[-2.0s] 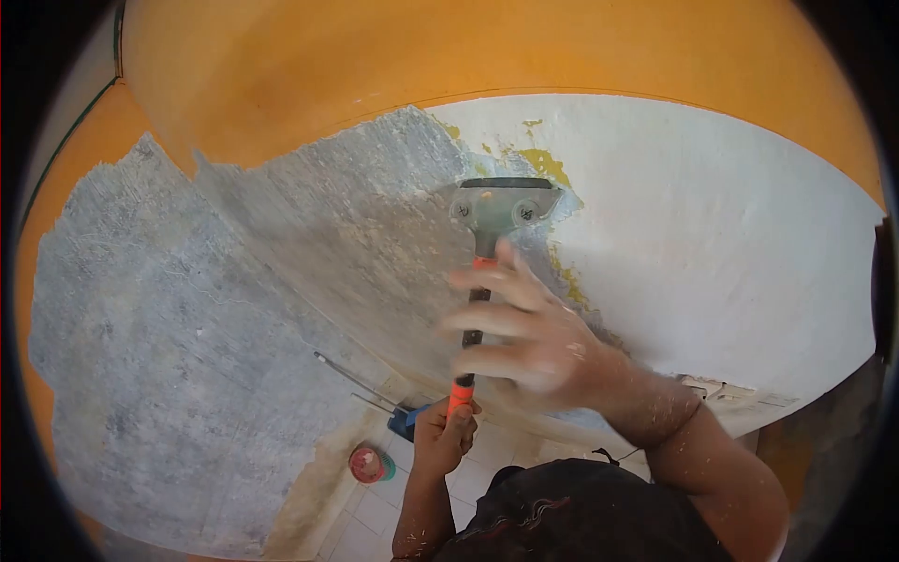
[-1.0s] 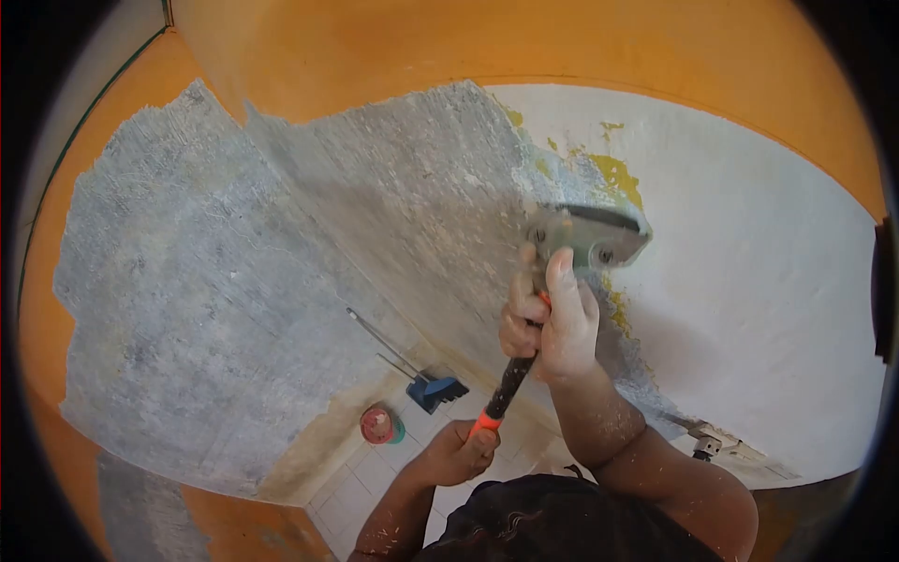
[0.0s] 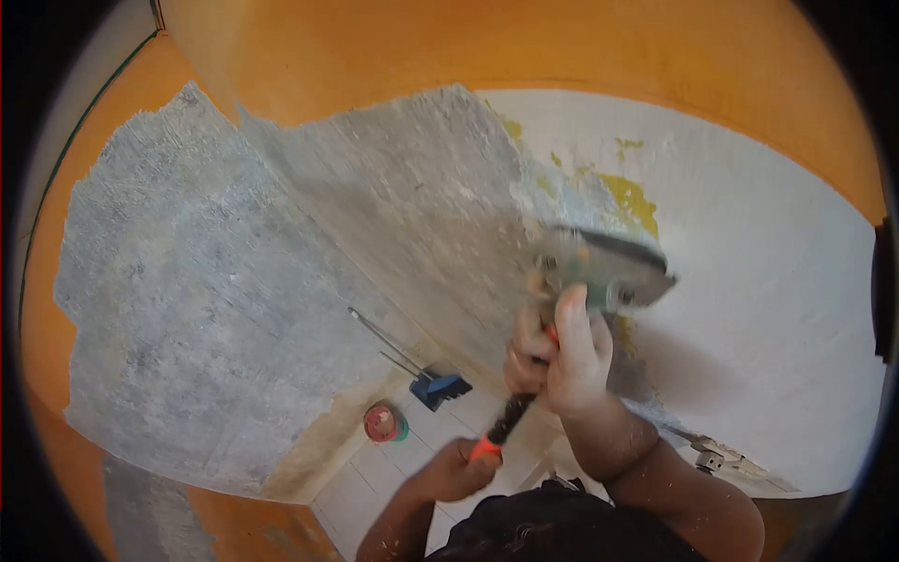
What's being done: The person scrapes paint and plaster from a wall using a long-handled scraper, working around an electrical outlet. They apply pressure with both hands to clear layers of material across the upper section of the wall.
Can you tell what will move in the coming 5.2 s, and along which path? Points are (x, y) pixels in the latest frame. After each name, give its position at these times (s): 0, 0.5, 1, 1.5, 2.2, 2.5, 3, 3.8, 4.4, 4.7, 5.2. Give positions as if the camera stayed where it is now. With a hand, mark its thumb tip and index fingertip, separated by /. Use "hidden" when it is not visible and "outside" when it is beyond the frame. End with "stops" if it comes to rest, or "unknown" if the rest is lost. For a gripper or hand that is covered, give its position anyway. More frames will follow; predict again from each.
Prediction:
long-handled scraper with orange and black grip: (544, 354) (540, 339) (563, 369) (552, 343) (551, 333) (547, 346) (542, 346) (552, 356) (554, 358) (555, 353) (538, 330)
left hand: (493, 458)/(479, 481) (477, 450)/(464, 476) (509, 470)/(497, 490) (489, 445)/(479, 472) (495, 449)/(484, 474) (492, 448)/(485, 478) (492, 449)/(485, 480) (501, 456)/(489, 481) (497, 449)/(479, 476) (498, 451)/(480, 477) (487, 436)/(471, 466)
right hand: (586, 284)/(525, 281) (599, 267)/(523, 260) (621, 304)/(550, 291) (607, 270)/(529, 264) (606, 263)/(532, 260) (590, 267)/(524, 273) (577, 264)/(538, 312) (597, 276)/(531, 280) (593, 279)/(538, 287) (613, 269)/(574, 352) (593, 246)/(558, 336)

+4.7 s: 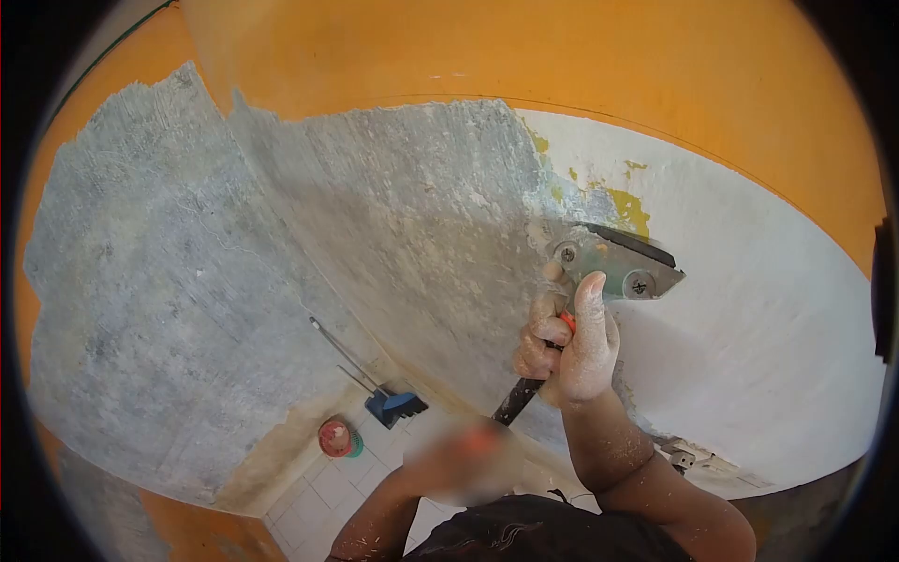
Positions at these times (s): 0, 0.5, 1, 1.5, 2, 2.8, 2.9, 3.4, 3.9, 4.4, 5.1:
long-handled scraper with orange and black grip: (553, 344) (542, 321) (544, 341) (534, 304) (531, 338) (519, 301) (518, 293) (533, 329) (524, 282) (531, 306) (524, 303)
left hand: (492, 444)/(471, 473) (483, 428)/(465, 461) (493, 442)/(475, 472) (488, 424)/(468, 457) (488, 437)/(467, 469) (476, 405)/(454, 444) (470, 404)/(448, 443) (491, 427)/(462, 463) (483, 391)/(453, 436) (490, 416)/(459, 458) (482, 410)/(456, 456)
right hand: (613, 264)/(577, 338) (601, 243)/(567, 320) (590, 254)/(530, 264) (575, 216)/(523, 233) (564, 258)/(520, 273) (551, 201)/(504, 223) (559, 198)/(505, 218) (565, 238)/(520, 247) (573, 165)/(505, 184) (572, 208)/(514, 227) (556, 196)/(522, 237)

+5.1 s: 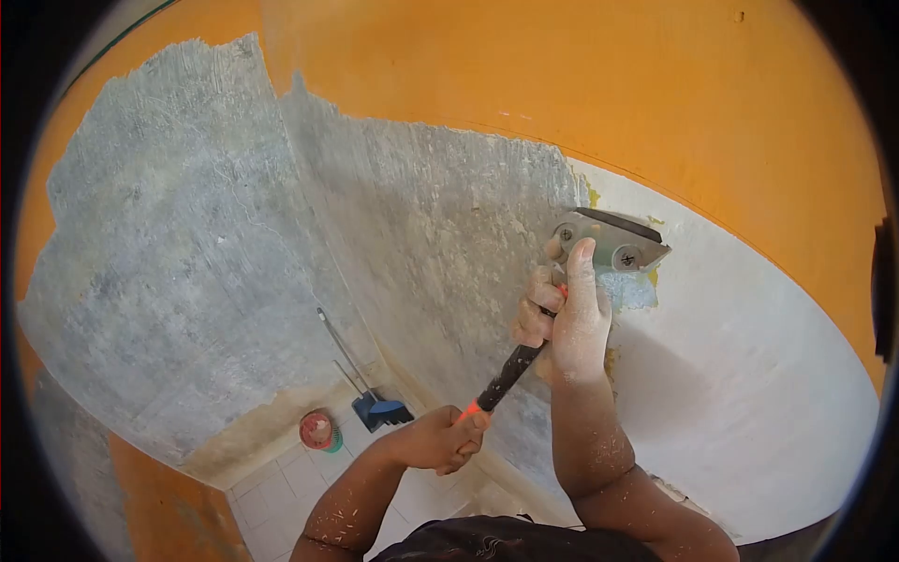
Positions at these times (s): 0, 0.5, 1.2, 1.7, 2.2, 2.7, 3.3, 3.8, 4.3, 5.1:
long-handled scraper with orange and black grip: (546, 320) (531, 278) (541, 285) (558, 327) (560, 338) (558, 323) (567, 315) (568, 312) (559, 335) (558, 327)
left hand: (489, 412)/(456, 452) (472, 372)/(446, 419) (473, 377)/(442, 419) (497, 416)/(472, 449) (500, 418)/(471, 448) (487, 408)/(457, 441) (495, 404)/(464, 445) (501, 397)/(469, 441) (496, 423)/(464, 463) (496, 402)/(474, 451)
right hand: (590, 235)/(556, 263) (577, 182)/(537, 206) (590, 200)/(542, 217) (617, 263)/(566, 273) (614, 270)/(565, 285) (615, 255)/(576, 281) (621, 243)/(577, 268) (628, 237)/(589, 274) (610, 266)/(574, 298) (606, 254)/(572, 290)

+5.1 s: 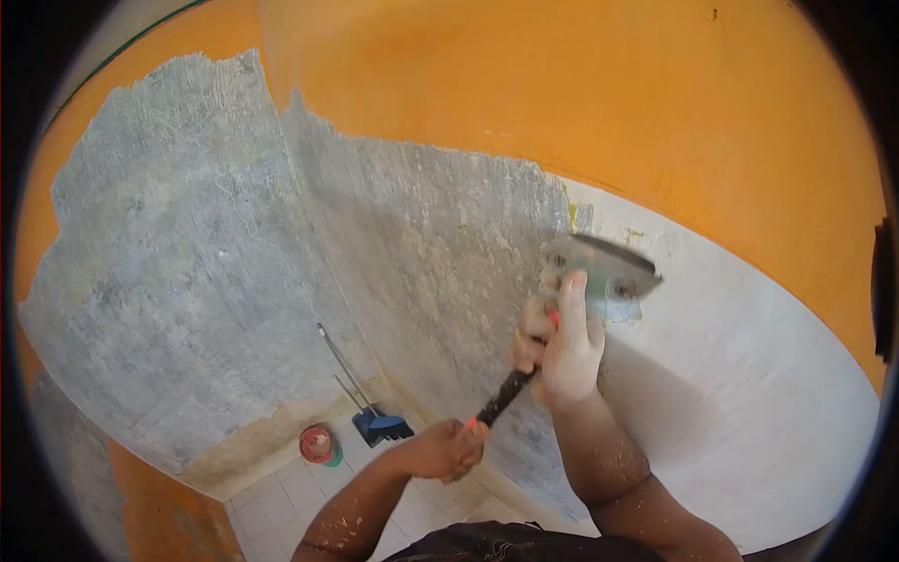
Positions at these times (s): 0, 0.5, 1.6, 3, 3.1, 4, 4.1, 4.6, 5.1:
long-handled scraper with orange and black grip: (541, 341) (535, 316) (537, 326) (517, 325) (519, 342) (498, 308) (498, 335) (510, 315) (519, 345)
left hand: (482, 416)/(462, 464) (468, 399)/(437, 447) (468, 405)/(440, 454) (428, 448)/(430, 424) (428, 458)/(434, 438) (407, 433)/(413, 431) (410, 442)/(416, 438) (414, 433)/(417, 426) (422, 454)/(425, 444)
right hand: (584, 268)/(552, 305) (574, 237)/(546, 283) (592, 252)/(553, 283) (556, 247)/(552, 261) (555, 272)/(557, 277) (522, 240)/(540, 242) (523, 267)/(531, 258) (535, 244)/(551, 241) (543, 284)/(559, 276)

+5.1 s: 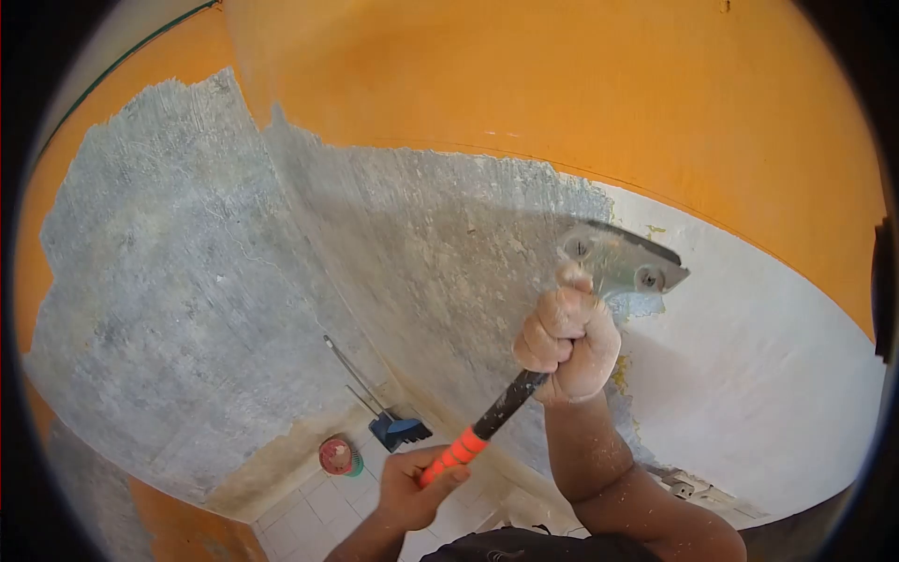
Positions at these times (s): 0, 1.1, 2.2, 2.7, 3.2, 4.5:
long-handled scraper with orange and black grip: (548, 353) (539, 326) (524, 317) (520, 314) (515, 310) (544, 366)
left hand: (459, 468)/(461, 457) (465, 456)/(472, 450) (450, 444)/(461, 444) (448, 439)/(461, 441) (446, 429)/(461, 435) (481, 461)/(487, 469)
right hand: (569, 292)/(586, 284) (546, 262)/(564, 251) (532, 248)/(546, 246) (524, 246)/(535, 238) (519, 244)/(533, 248) (549, 312)/(558, 310)

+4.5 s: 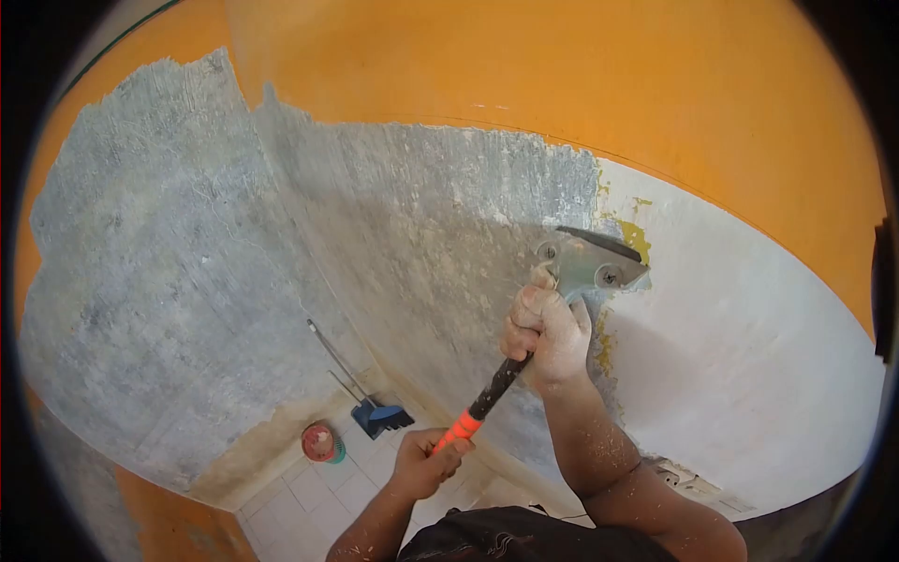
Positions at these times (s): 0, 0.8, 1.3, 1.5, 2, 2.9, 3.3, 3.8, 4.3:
long-handled scraper with orange and black grip: (528, 341) (527, 307) (528, 334) (530, 336) (540, 307) (542, 347) (540, 336) (513, 392) (541, 369)
left hand: (462, 441)/(469, 450) (455, 422)/(447, 440) (459, 435)/(454, 451) (469, 437)/(465, 451) (472, 428)/(464, 442) (486, 444)/(487, 453) (484, 437)/(476, 455) (448, 459)/(456, 462) (479, 456)/(484, 443)
right hand: (534, 282)/(543, 281) (529, 258)/(542, 253) (535, 277)/(545, 276) (530, 283)/(541, 281) (539, 242)/(549, 241) (546, 274)/(552, 271) (546, 270)/(553, 274) (499, 408)/(515, 401) (545, 345)/(546, 341)

